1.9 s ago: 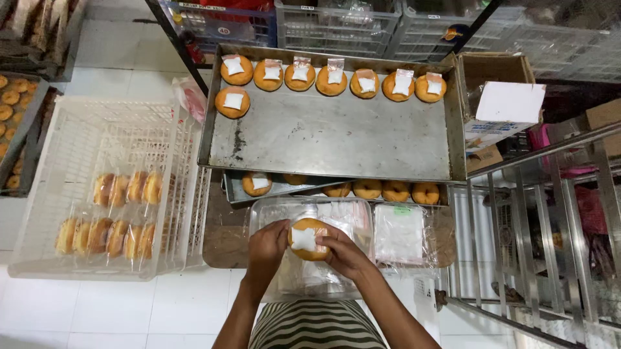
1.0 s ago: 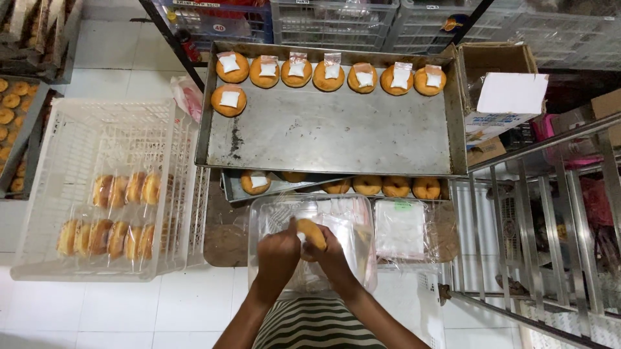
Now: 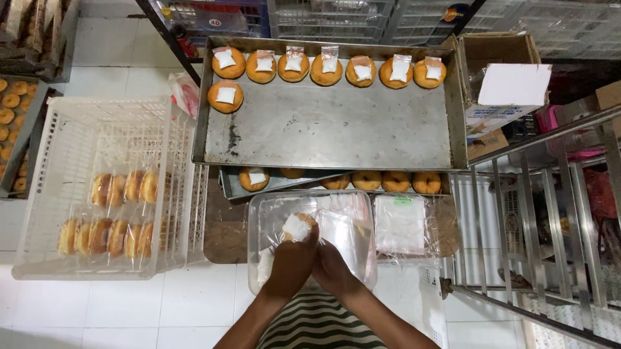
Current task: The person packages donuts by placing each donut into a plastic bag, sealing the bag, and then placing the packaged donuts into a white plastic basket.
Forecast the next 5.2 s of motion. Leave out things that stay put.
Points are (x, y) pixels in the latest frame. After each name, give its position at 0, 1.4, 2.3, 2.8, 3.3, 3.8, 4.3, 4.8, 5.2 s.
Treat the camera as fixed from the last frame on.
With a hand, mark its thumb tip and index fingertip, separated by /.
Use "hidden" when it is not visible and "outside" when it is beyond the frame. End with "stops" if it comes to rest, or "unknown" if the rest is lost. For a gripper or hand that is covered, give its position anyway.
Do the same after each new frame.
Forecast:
donut with sugar packet: (299, 229) (295, 230) (301, 222) (298, 225) (298, 217) (309, 218) (309, 227) (298, 225) (295, 225)
clear plastic bag: (299, 229) (301, 232) (299, 213) (299, 216) (297, 213) (305, 213) (307, 218) (297, 215) (296, 216)
left hand: (310, 248)/(313, 225) (279, 222)/(296, 210) (289, 218)/(288, 201) (272, 220)/(286, 209) (269, 215)/(278, 212) (269, 200)/(279, 201) (291, 215)/(298, 187) (267, 206)/(280, 187) (248, 206)/(268, 181)
right hand: (306, 258)/(303, 255) (317, 251)/(315, 201) (300, 227)/(305, 191) (321, 209)/(314, 196) (328, 203)/(317, 197) (335, 200)/(324, 195) (339, 194)/(329, 198) (338, 204)/(329, 198) (331, 211)/(330, 213)

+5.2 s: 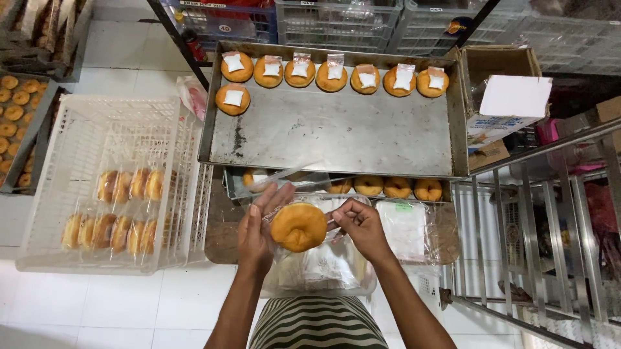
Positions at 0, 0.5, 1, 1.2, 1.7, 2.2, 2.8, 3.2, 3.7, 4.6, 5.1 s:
donut with sugar packet: (298, 227) (309, 239) (305, 253) (309, 257) (305, 256) (296, 251) (299, 246) (298, 249) (305, 242) (298, 247) (297, 247)
clear plastic bag: (299, 218) (309, 231) (305, 245) (308, 249) (302, 250) (297, 243) (299, 240) (299, 245) (305, 239) (300, 243) (298, 243)
left hand: (253, 206)/(274, 182) (278, 216)/(297, 193) (296, 233)/(312, 215) (298, 233)/(320, 227) (275, 224)/(293, 206) (257, 223)/(275, 198) (267, 234)/(277, 215) (259, 242)/(273, 243) (260, 253)/(270, 256) (300, 253)/(296, 244) (296, 253)/(294, 240)
right hand: (333, 214)/(333, 216) (321, 208)/(316, 202) (312, 212)/(313, 209) (318, 207)/(316, 202) (366, 176)/(366, 175) (316, 237)/(306, 217) (328, 216)/(316, 214) (328, 222)/(319, 219) (331, 211)/(340, 222) (328, 221)/(322, 217) (312, 220)/(314, 225)

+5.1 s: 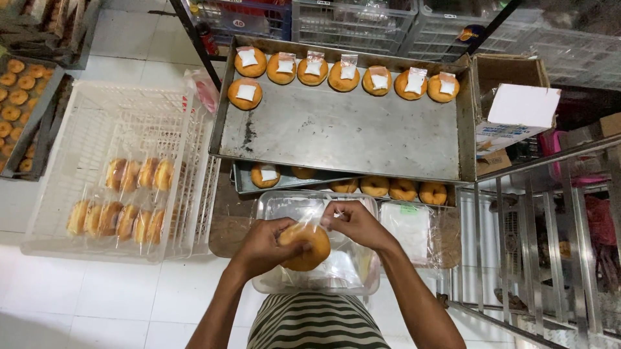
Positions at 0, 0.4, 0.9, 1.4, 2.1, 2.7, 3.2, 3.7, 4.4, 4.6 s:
donut with sugar packet: (305, 246) (317, 239) (294, 247) (81, 159) (92, 170) (101, 174) stops
clear plastic bag: (306, 242) (315, 239) (295, 244) (79, 158) (93, 169) (101, 173) stops
left hand: (305, 252)/(303, 239) (296, 279)/(304, 209) (283, 257)/(289, 236) (75, 170)/(66, 159) (89, 180)/(78, 171) (94, 177)/(69, 163) (267, 220)/(268, 215) (302, 224)/(304, 224) (318, 226)/(322, 213) (318, 225)/(320, 209)
right hand: (322, 220)/(323, 225) (331, 206)/(337, 212) (312, 209)/(309, 212) (324, 215)/(316, 219) (332, 231)/(322, 232) (343, 232)/(335, 234) (380, 240)/(372, 245) (395, 286)/(388, 286) (428, 295)/(419, 278) (415, 284)/(419, 271)

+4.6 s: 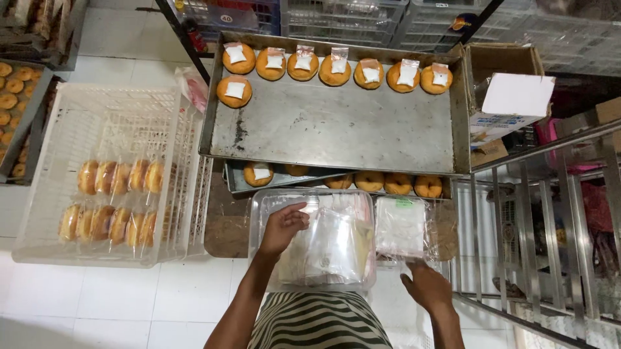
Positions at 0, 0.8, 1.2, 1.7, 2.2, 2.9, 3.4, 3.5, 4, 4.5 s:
donut with sugar packet: (234, 91) (234, 91) (234, 91) (234, 91) (234, 91) (234, 91) (230, 94) (230, 95) (238, 99) (309, 169)
clear plastic bag: (330, 242) (330, 242) (286, 248) (280, 233) (267, 211) (261, 217) (261, 218) (262, 217) (261, 216) (263, 211)
left hand: (305, 223)/(307, 206) (272, 230)/(272, 240) (277, 243)/(277, 249) (259, 232)/(278, 221) (262, 231)/(268, 226) (263, 234)/(266, 236) (262, 241)/(261, 244) (262, 244)/(262, 243) (260, 244)/(256, 244) (261, 225)/(256, 229)
right hand: (405, 278)/(409, 264) (334, 250)/(328, 217) (300, 247)/(291, 233) (314, 219)/(307, 222) (289, 211)/(293, 220) (248, 93)/(255, 89) (229, 75)/(240, 84) (227, 79)/(239, 87) (231, 88)/(241, 72) (310, 168)/(309, 160)

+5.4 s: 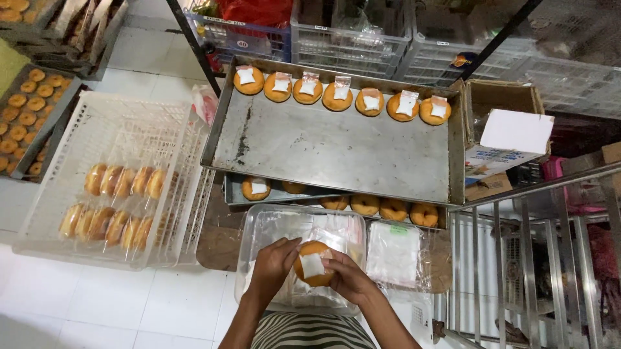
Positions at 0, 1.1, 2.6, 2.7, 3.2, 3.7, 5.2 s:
donut with sugar packet: (314, 264) (305, 256) (294, 243) (293, 243) (288, 234) (286, 238) (282, 238)
clear plastic bag: (299, 265) (298, 255) (292, 243) (291, 243) (289, 241) (280, 237) (278, 224)
left hand: (298, 250)/(300, 242) (293, 267)/(301, 248) (310, 262)/(311, 257) (310, 256)/(306, 276) (282, 225)/(293, 228) (269, 208)/(284, 208) (235, 211)/(258, 192)
right hand: (325, 263)/(315, 252) (312, 263)/(311, 266) (311, 252)/(299, 257) (308, 252)/(295, 250) (307, 264)/(302, 252) (296, 250)/(290, 218) (316, 207)/(298, 208)

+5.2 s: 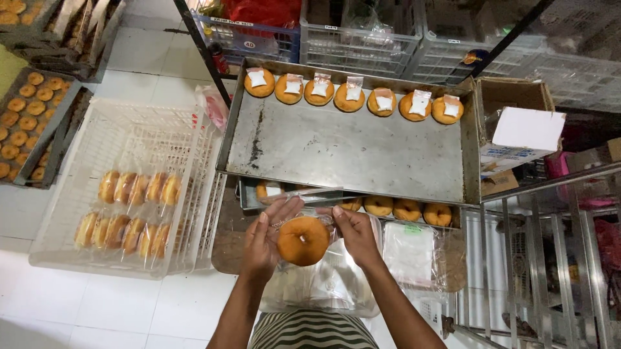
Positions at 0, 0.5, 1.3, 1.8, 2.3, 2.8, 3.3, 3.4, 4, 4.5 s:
donut with sugar packet: (303, 240) (306, 250) (307, 255) (295, 252) (293, 248) (305, 246) (299, 261) (297, 259) (284, 247) (292, 245)
clear plastic bag: (303, 228) (306, 242) (305, 247) (295, 241) (293, 241) (304, 242) (300, 255) (298, 253) (286, 242) (289, 243)
left hand: (262, 216)/(283, 196) (288, 226)/(305, 207) (287, 238)/(310, 226) (256, 224)/(276, 203) (256, 235)/(268, 217) (253, 268)/(260, 270) (301, 271)/(305, 255) (296, 268)/(302, 251) (289, 251)/(288, 240) (269, 281)/(280, 215)
right hand: (339, 210)/(321, 211) (306, 213)/(306, 204) (335, 177)/(334, 179) (315, 236)/(302, 211) (328, 217)/(312, 214) (333, 211)/(349, 218) (315, 230)/(327, 236) (312, 213)/(304, 212) (315, 217)/(309, 216) (303, 209)/(309, 213)

